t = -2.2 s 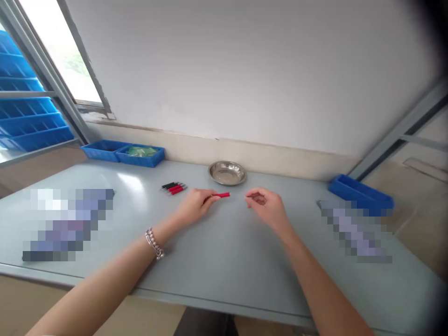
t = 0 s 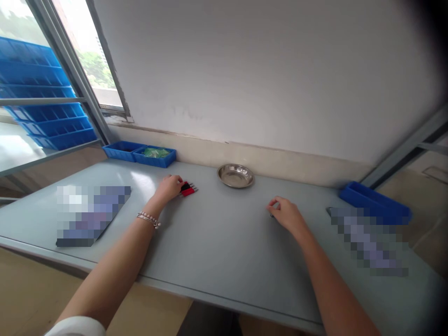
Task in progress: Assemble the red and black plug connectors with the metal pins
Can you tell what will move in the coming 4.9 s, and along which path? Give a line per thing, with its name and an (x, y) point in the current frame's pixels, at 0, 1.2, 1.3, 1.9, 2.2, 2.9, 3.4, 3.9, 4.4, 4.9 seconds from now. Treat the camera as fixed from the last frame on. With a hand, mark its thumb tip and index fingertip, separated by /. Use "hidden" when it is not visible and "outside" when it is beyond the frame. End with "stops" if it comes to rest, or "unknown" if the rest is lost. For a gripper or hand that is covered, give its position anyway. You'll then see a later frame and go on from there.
red pen-shaped connector: (188, 192) (197, 192) (201, 190) (225, 200) (233, 209) (235, 205) (235, 206) (237, 206) (235, 207) (230, 215)
small metal pin tip: hidden hidden hidden (233, 199) (236, 201) (243, 204) (243, 206) (244, 205) (242, 207) (243, 211)
left hand: (183, 182)/(181, 183) (196, 193)/(193, 195) (200, 192)/(198, 195) (227, 204)/(226, 203) (236, 212)/(236, 213) (233, 207)/(232, 208) (234, 209)/(232, 209) (234, 208)/(231, 211) (235, 210)/(233, 214) (230, 215)/(225, 226)
right hand: (269, 208)/(269, 209) (268, 212)/(268, 215) (267, 212)/(268, 215) (252, 202)/(255, 206) (240, 207)/(245, 220) (243, 206)/(242, 211) (241, 207)/(243, 210) (243, 208)/(242, 209) (242, 206)/(243, 210) (244, 210)/(244, 212)

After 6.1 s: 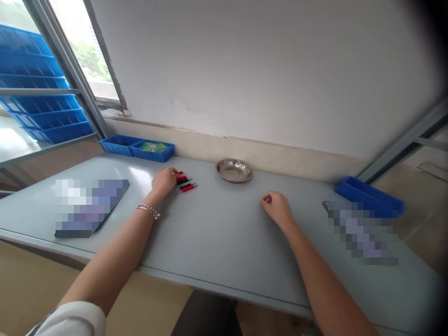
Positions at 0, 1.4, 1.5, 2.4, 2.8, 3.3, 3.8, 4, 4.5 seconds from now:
red pen-shaped connector: (188, 189) (191, 184) (191, 185) hidden hidden (194, 187) (225, 201) (227, 202) (238, 193)
left hand: (177, 174)/(178, 174) (193, 188)/(191, 187) (191, 187)/(191, 187) (192, 186)/(190, 188) (190, 187)/(191, 189) (190, 187)/(190, 190) (228, 205)/(231, 204) (229, 206)/(233, 205) (229, 197)/(229, 196)
right hand: (264, 200)/(262, 202) (264, 201)/(262, 201) (263, 201)/(262, 201) (264, 202)/(264, 201) (264, 203)/(262, 205) (266, 202)/(263, 205) (236, 201)/(237, 209) (235, 200)/(237, 210) (246, 191)/(245, 203)

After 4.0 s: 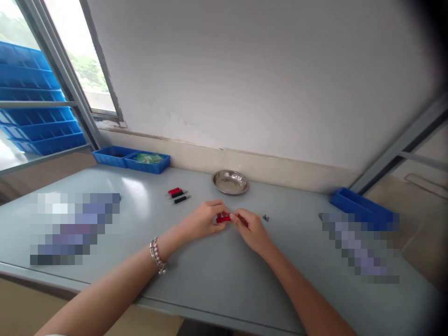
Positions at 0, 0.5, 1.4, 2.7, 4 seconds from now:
red pen-shaped connector: (223, 219) (235, 210) (233, 208) (177, 182) (176, 188)
small metal pin tip: hidden hidden (243, 209) (262, 212) (262, 213)
left hand: (225, 222)/(230, 221) (226, 213)/(225, 211) (227, 213)/(228, 206) (175, 183)/(174, 185) (172, 187)/(171, 188)
right hand: (232, 216)/(235, 226) (243, 206)/(243, 219) (240, 211)/(241, 213) (258, 212)/(257, 211) (258, 211)/(258, 213)

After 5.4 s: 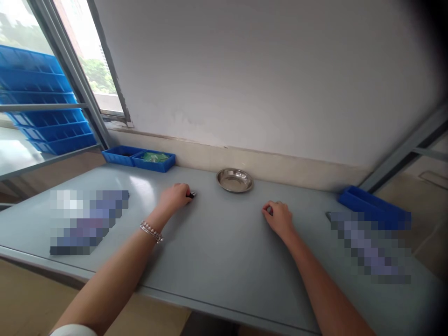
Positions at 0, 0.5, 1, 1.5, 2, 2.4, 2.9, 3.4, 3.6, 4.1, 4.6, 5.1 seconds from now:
black pen-shaped connector: (190, 195) (194, 197) (203, 195) (230, 213) (236, 210) (236, 209) (235, 210) (233, 214) (230, 217) (232, 216) (227, 220) (189, 177)
small metal pin tip: hidden hidden (209, 192) hidden hidden hidden hidden (241, 213) (239, 215) (238, 216) (238, 218) (259, 200)
left hand: (189, 199)/(187, 196) (191, 201)/(190, 199) (202, 196)/(198, 198) (234, 217)/(233, 216) (233, 212)/(232, 211) (232, 209)/(231, 209) (233, 211)/(232, 210) (229, 215)/(224, 224) (229, 217)/(223, 226) (232, 217)/(223, 226) (226, 219)/(222, 229) (185, 179)/(185, 181)
right hand: (265, 209)/(264, 211) (266, 209)/(265, 211) (265, 209)/(265, 209) (238, 211)/(240, 222) (244, 208)/(249, 221) (245, 207)/(249, 220) (243, 207)/(245, 213) (240, 216)/(243, 217) (237, 218)/(241, 219) (238, 214)/(243, 218) (238, 218)/(240, 217) (258, 202)/(258, 200)

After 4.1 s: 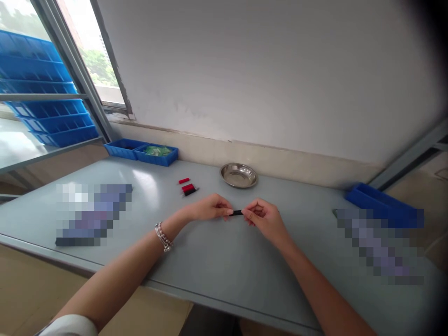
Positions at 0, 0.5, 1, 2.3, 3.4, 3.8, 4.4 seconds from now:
black pen-shaped connector: (236, 213) (231, 215) (191, 172) (183, 178) (181, 182) hidden hidden
small metal pin tip: (243, 213) (242, 214) (264, 197) (268, 205) stops
left hand: (236, 214)/(227, 223) (230, 216)/(226, 225) (188, 174)/(187, 176) (178, 178)/(179, 179) (178, 183)/(178, 183) (184, 182)/(182, 184) (189, 183)/(188, 182)
right hand: (242, 211)/(248, 215) (242, 215)/(244, 214) (263, 199)/(263, 197) (262, 202)/(259, 201) (265, 205)/(264, 207) (266, 206)/(264, 207) (265, 204)/(266, 202)

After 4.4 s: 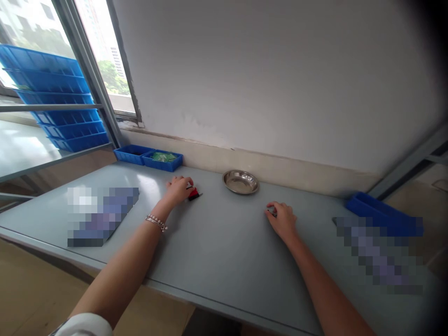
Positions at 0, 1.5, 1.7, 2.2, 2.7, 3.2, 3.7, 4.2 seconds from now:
black pen-shaped connector: (195, 197) (198, 198) (206, 196) (237, 216) (243, 209) stops
small metal pin tip: hidden (202, 196) (211, 195) (222, 199) (236, 204) (251, 210) (251, 211) hidden
left hand: (194, 188)/(192, 187) (195, 202)/(193, 200) (202, 199)/(201, 199) (234, 220)/(236, 218) (235, 211)/(234, 210) (235, 210)/(233, 209) (237, 209)/(235, 214) (238, 210)/(236, 214)
right hand: (267, 210)/(267, 208) (269, 212)/(267, 213) (264, 207)/(268, 203) (245, 212)/(246, 222) (252, 208)/(253, 219) (250, 211)/(249, 214) (248, 213)/(249, 212) (249, 209)/(251, 217)

